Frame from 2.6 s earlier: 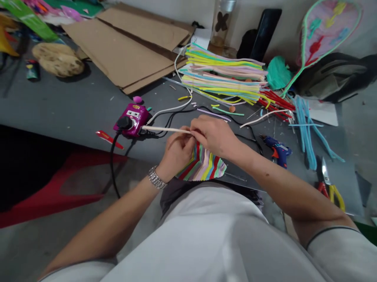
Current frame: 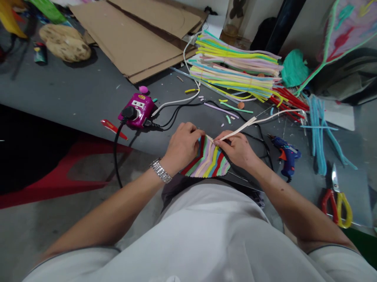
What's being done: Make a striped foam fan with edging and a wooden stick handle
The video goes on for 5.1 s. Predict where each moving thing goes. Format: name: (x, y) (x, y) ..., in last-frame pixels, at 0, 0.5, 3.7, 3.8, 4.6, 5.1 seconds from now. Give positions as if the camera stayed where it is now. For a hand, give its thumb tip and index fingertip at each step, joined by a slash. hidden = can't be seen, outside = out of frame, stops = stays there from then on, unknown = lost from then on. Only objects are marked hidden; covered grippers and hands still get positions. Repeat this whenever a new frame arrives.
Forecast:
pale pipe cleaner edging strip: (226, 137) (227, 148) (214, 142) stops
right hand: (216, 141)/(214, 146) (222, 146)/(217, 149) (214, 165)/(222, 163) (211, 166)/(222, 163) (211, 160)/(222, 164) (210, 160)/(221, 164)

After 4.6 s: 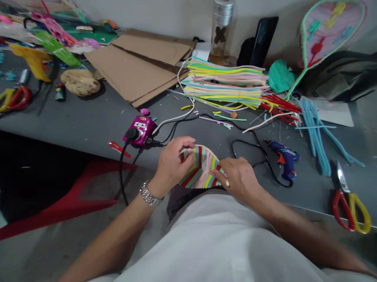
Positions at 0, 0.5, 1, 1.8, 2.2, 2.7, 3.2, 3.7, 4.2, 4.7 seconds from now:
pale pipe cleaner edging strip: (210, 152) (210, 151) (211, 152) (212, 152) (213, 154) (212, 153) (212, 152) (213, 153) (215, 155) (217, 157)
left hand: (192, 153)/(195, 143) (198, 149)/(203, 135) unknown
right hand: (210, 170)/(222, 173) (209, 170)/(221, 173) (208, 171)/(221, 173) (209, 175)/(220, 172) (209, 177)/(220, 174) (209, 176)/(220, 175) (212, 178)/(219, 172) (213, 183)/(220, 171) (219, 184)/(223, 177) (223, 182)/(223, 177)

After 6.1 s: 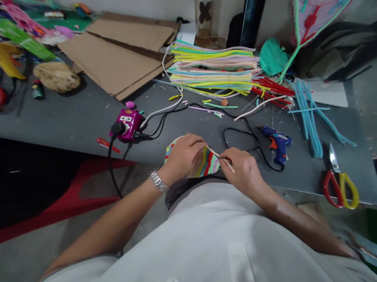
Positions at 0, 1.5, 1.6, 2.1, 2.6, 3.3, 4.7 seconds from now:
striped multicolored fan: (199, 164) (203, 163) (203, 160) (186, 147) (203, 159) (197, 161) (196, 161)
pale pipe cleaner edging strip: (213, 151) (214, 150) (212, 147) (218, 149) (200, 132) (196, 130) (195, 130)
blue hot glue gun: (278, 142) (278, 142) (278, 142) (278, 142) (279, 139) (240, 151) (235, 150)
left hand: (202, 148)/(207, 146) (202, 152)/(208, 147) (202, 150)/(207, 145) (217, 148)/(216, 147) (209, 139)/(208, 142) (205, 135)/(206, 139) (203, 135)/(205, 139)
right hand: (222, 160)/(220, 162) (223, 155)/(220, 157) (222, 151)/(220, 151) (235, 152)/(230, 146) (278, 142)/(287, 147) (232, 159)/(234, 163) (227, 158)/(226, 159)

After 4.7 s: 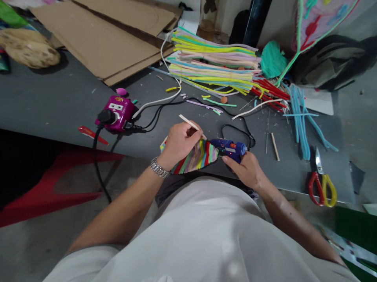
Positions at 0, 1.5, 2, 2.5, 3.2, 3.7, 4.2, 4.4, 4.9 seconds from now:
blue hot glue gun: (232, 148) (238, 153) (235, 152) (238, 153) (242, 157) stops
right hand: (224, 156)/(222, 157) (230, 161)/(231, 165) (229, 161)/(229, 163) (231, 162)/(235, 167) (236, 165)/(246, 174) (236, 166)/(246, 175) (236, 166)/(247, 175) (234, 165)/(244, 172) (236, 166)/(244, 173)

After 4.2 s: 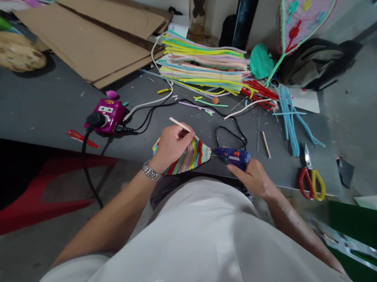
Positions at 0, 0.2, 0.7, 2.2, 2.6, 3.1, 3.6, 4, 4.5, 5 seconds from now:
pale pipe cleaner edging strip: (184, 127) (184, 127) (184, 127) (185, 130) (194, 142) (196, 138) (199, 140) (203, 143) stops
blue hot glue gun: (234, 156) (232, 155) (234, 156) (278, 146) stops
short wooden stick: (266, 144) (266, 144) (266, 144) (267, 146) (263, 141) (228, 126) (220, 152) (226, 158) (224, 165) (219, 166)
left hand: (194, 133)/(194, 136) (194, 133)/(194, 137) (195, 133)/(195, 137) (198, 135)/(196, 139) (199, 141)/(201, 143) (187, 142)/(194, 139) (191, 147)/(198, 141) stops
right hand: (228, 165)/(239, 173) (226, 163)/(236, 170) (228, 164)/(237, 171) (277, 156)/(275, 156) (268, 146)/(267, 147) (218, 138)/(220, 134) (209, 143)/(205, 146) (215, 150)/(211, 151) (219, 155)/(212, 156) (221, 157)/(213, 158)

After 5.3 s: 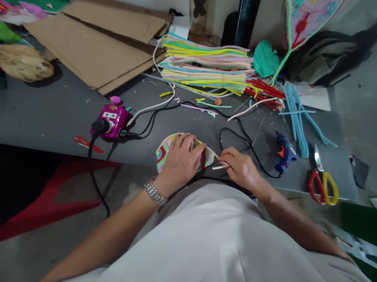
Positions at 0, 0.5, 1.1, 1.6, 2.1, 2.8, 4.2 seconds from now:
pale pipe cleaner edging strip: (209, 148) (209, 148) (209, 149) (210, 149) (212, 152) (200, 142) (200, 142)
short wooden stick: (221, 167) (220, 166) (220, 165) (222, 164) (228, 163) (214, 157) (218, 160)
left hand: (197, 154)/(206, 147) (203, 158)/(210, 151) (207, 161)/(212, 156) (211, 164)/(213, 155) (211, 165)/(212, 153) (197, 160)/(203, 147) (173, 148)/(176, 135)
right hand: (226, 161)/(218, 162) (226, 163)/(217, 162) (224, 165)/(217, 164) (223, 165)/(217, 163) (224, 165)/(220, 162) (220, 157)/(210, 156) (222, 159)/(213, 158)

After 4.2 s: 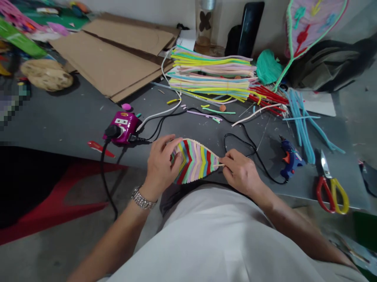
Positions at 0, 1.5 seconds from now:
left hand: (179, 153)/(182, 141) (150, 151)/(156, 150)
right hand: (227, 164)/(218, 163) (245, 87)/(240, 89)

